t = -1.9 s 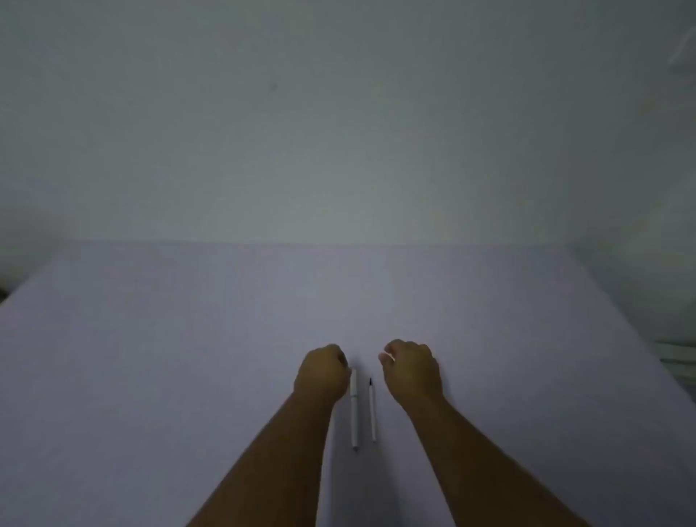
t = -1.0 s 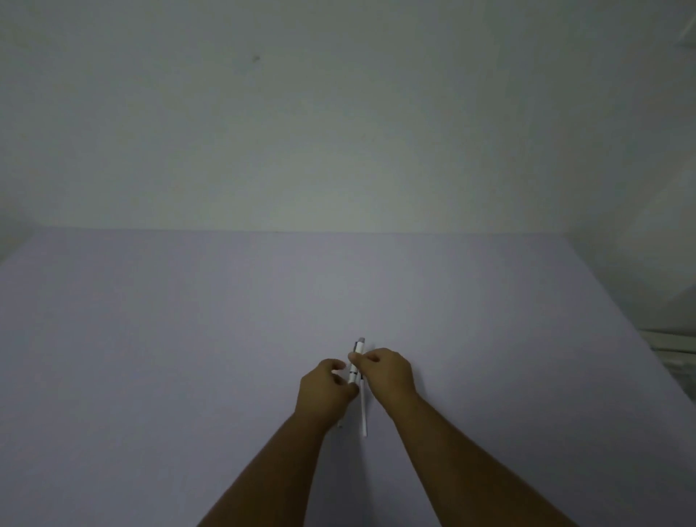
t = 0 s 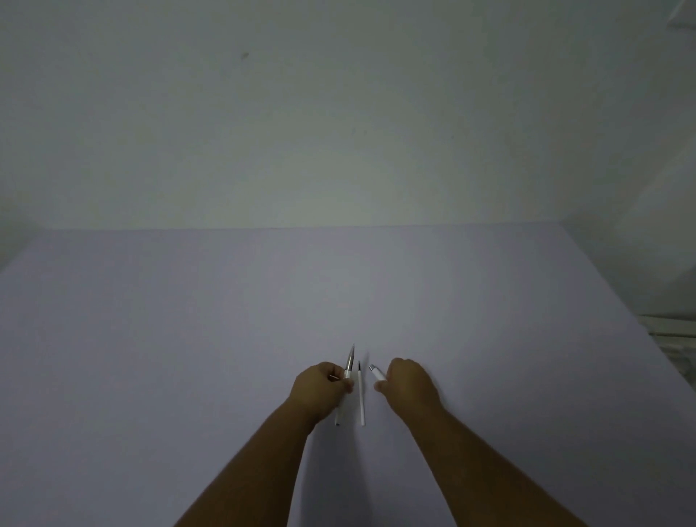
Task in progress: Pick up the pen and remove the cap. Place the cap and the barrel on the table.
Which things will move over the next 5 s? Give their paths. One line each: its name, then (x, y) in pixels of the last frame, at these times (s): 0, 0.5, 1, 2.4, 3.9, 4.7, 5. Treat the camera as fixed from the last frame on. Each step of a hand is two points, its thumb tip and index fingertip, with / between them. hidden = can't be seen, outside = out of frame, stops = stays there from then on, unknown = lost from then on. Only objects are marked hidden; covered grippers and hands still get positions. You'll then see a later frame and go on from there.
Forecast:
white pen barrel: (343, 399) (341, 398) (344, 397) (352, 378) (352, 387) (345, 403) (346, 403)
silver pen tip section: (350, 359) (353, 358) (363, 357) (370, 347) (378, 331) (394, 379) (393, 378)
left hand: (353, 380)/(352, 382) (350, 379)/(348, 379) (352, 374)/(357, 377) (357, 362)/(361, 366) (361, 363)/(365, 354) (350, 384)/(357, 378) (352, 386)/(358, 379)
right hand: (377, 380)/(393, 375) (373, 365)/(382, 375) (358, 351)/(360, 360) (369, 342)/(364, 338) (375, 329)/(380, 307) (402, 381)/(395, 376) (399, 381)/(394, 374)

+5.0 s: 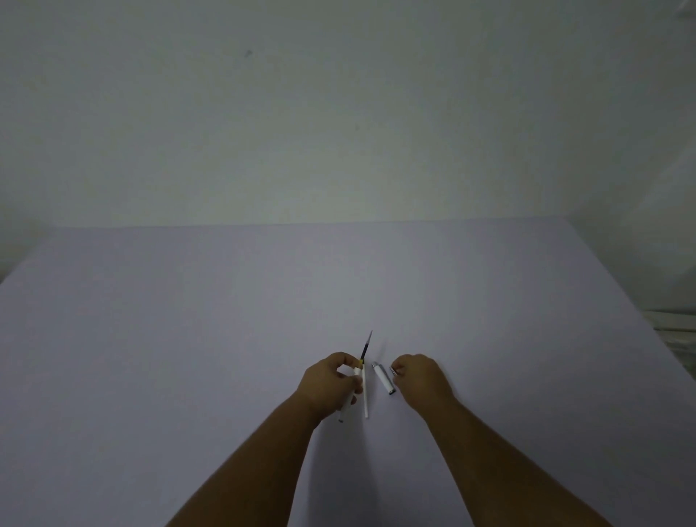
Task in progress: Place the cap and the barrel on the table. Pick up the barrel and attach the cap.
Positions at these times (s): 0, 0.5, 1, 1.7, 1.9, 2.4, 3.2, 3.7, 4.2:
white pen barrel: (349, 396) (360, 388) (359, 399) (350, 387) (346, 382) (329, 388) (344, 380) (354, 382) (342, 383)
white ink refill: (364, 388) (364, 388) (364, 388) (364, 388) (364, 388) (356, 377) (365, 345) (364, 352) (351, 351)
translucent yellowish ink refill: (364, 352) (380, 350) (421, 354) (416, 393) (416, 409) stops
left hand: (355, 379)/(361, 372) (368, 372)/(373, 365) (367, 382)/(373, 374) (358, 375)/(352, 355) (350, 370)/(347, 363) (336, 378)/(331, 374) (351, 377)/(349, 371) (362, 370)/(359, 363) (349, 372)/(354, 356)
right hand: (401, 375)/(397, 368) (384, 348)/(378, 346) (419, 345)/(413, 352) (413, 380)/(425, 385) (415, 368)/(424, 380) (368, 378)/(367, 375) (362, 351)/(362, 356) (378, 336)/(376, 345) (395, 362)/(404, 364)

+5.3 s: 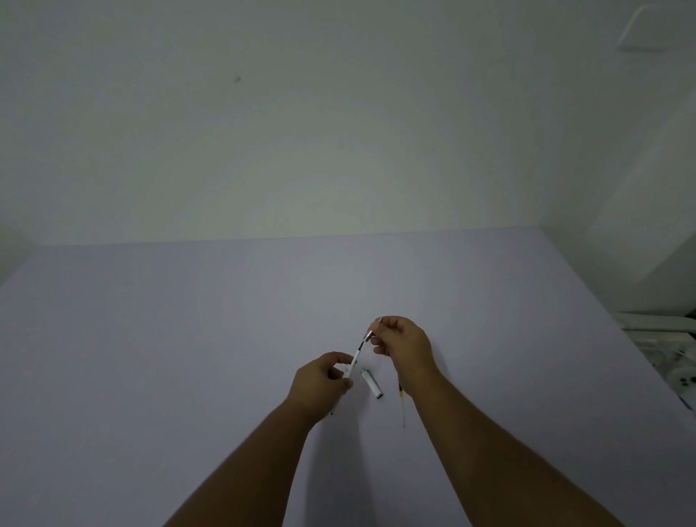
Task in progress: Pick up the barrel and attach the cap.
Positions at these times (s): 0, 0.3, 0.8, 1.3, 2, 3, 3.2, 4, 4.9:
white pen barrel: (343, 388) (345, 388) (346, 381) (344, 376) (348, 372) (346, 374) (349, 374) (348, 371) (348, 367)
silver pen tip section: (372, 331) (370, 336) (361, 353) (359, 350) (363, 350) (360, 355) (364, 356) (364, 352) (360, 351)
left hand: (351, 377)/(354, 360) (353, 377)/(357, 360) (353, 375)/(348, 368) (349, 374)/(346, 368) (353, 371)/(349, 363) (352, 377)/(348, 369) (353, 378)/(349, 369) (353, 368)/(349, 359) (347, 362)/(344, 357)
right hand: (375, 324)/(374, 324) (371, 329)/(371, 329) (351, 345)/(365, 352) (355, 339)/(354, 345) (348, 342)/(360, 349) (353, 345)/(356, 354) (351, 346)/(366, 364) (355, 337)/(362, 354) (353, 339)/(355, 354)

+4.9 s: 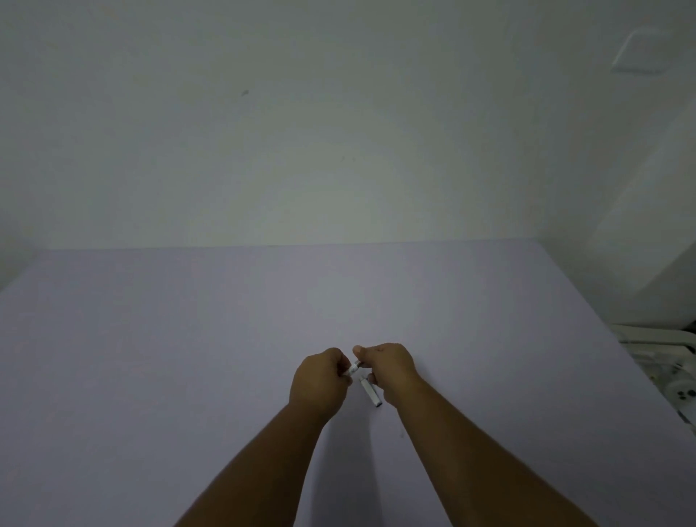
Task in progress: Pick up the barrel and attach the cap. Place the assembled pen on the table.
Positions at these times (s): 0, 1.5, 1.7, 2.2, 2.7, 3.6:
white pen barrel: (348, 375) (335, 399) (339, 398) (342, 394) (335, 398) (352, 418)
white pen cap: (371, 392) (363, 334) (361, 338) (356, 349) (347, 353) (353, 376)
translucent yellowish ink refill: (402, 415) (402, 415) (402, 415) (402, 415) (402, 415) (375, 407)
left hand: (347, 370)/(344, 365) (344, 388)/(344, 381) (348, 389)/(348, 383) (350, 381)/(349, 376) (344, 385)/(341, 379) (355, 400)/(349, 397)
right hand: (353, 347)/(355, 362) (368, 330)/(363, 333) (366, 332)/(361, 336) (358, 347)/(352, 351) (375, 341)/(368, 347) (373, 397)/(376, 399)

